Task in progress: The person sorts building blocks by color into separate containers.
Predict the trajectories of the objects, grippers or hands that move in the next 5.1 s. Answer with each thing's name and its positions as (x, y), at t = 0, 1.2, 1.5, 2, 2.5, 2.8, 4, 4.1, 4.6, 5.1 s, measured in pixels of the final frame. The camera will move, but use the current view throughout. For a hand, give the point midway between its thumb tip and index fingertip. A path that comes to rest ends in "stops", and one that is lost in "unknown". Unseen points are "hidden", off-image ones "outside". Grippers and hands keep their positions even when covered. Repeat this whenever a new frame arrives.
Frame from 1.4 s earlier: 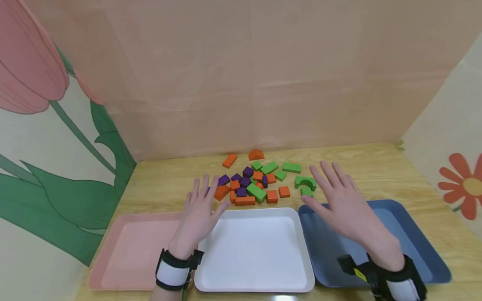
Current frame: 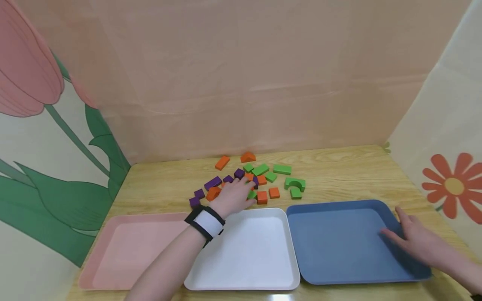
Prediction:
thick green rectangular block: (252, 195) (251, 175) (263, 181) (300, 204) (319, 225) (324, 225) (345, 220) stops
left hand: (269, 194) (268, 176) (283, 181) (315, 210) (332, 230) (338, 231) (350, 197) (343, 193) (321, 192) (311, 198)

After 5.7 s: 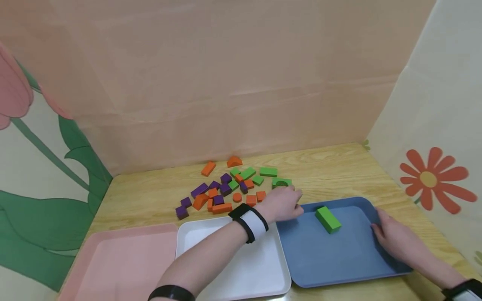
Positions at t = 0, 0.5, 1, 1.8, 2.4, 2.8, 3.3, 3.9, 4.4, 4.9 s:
green arch block: (282, 182) (282, 182) (282, 182) (282, 182) (282, 182) (282, 182) (282, 182) (292, 194) (298, 190) (308, 228)
left hand: (310, 206) (333, 232) (369, 263) (376, 261) (371, 224) (327, 190) (308, 184) (305, 193) (311, 194) (325, 228)

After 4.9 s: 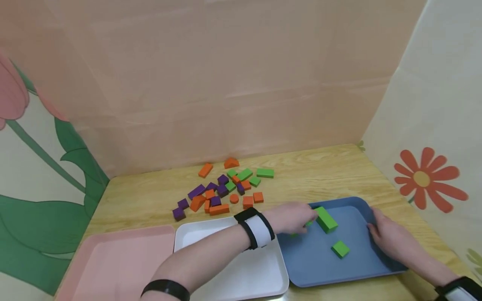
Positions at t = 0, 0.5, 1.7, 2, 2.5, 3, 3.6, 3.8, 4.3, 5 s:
green arch block: (304, 227) (304, 261) stops
left hand: (321, 227) (324, 260) (312, 194) (290, 181) (275, 187) (282, 186) (327, 222) (343, 240) (356, 267) (361, 244)

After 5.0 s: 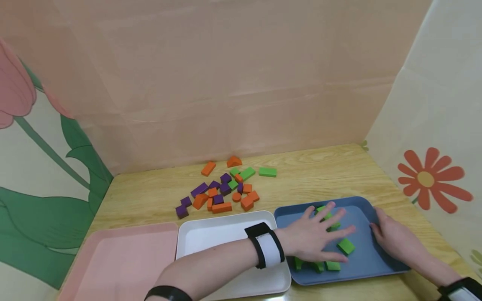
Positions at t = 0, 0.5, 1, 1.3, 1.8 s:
left hand: (364, 243) (328, 212) (279, 180) (255, 176) (249, 178)

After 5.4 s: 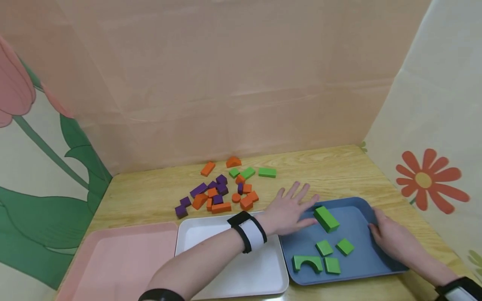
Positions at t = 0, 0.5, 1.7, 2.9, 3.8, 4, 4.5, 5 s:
flat green rectangular block: (267, 172) (267, 172) (275, 185) (308, 215) (321, 237) (319, 237) (312, 236) (312, 236)
left hand: (331, 208) (298, 182) (287, 181) (320, 217) (340, 236) (345, 234) (340, 215) (308, 188)

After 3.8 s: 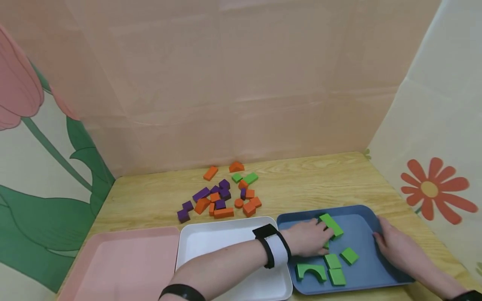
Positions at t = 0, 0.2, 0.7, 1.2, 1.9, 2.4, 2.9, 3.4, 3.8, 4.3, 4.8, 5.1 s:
flat green rectangular block: (250, 178) (250, 178) (250, 178) (250, 178) (250, 178) (265, 186) (282, 194) (299, 203) (312, 213) (319, 221) (314, 224) (311, 226)
left hand: (344, 244) (349, 242) (345, 222) (312, 194) (274, 179) (271, 186) (289, 187) (316, 215) (328, 224) (334, 228) (344, 218) (313, 188)

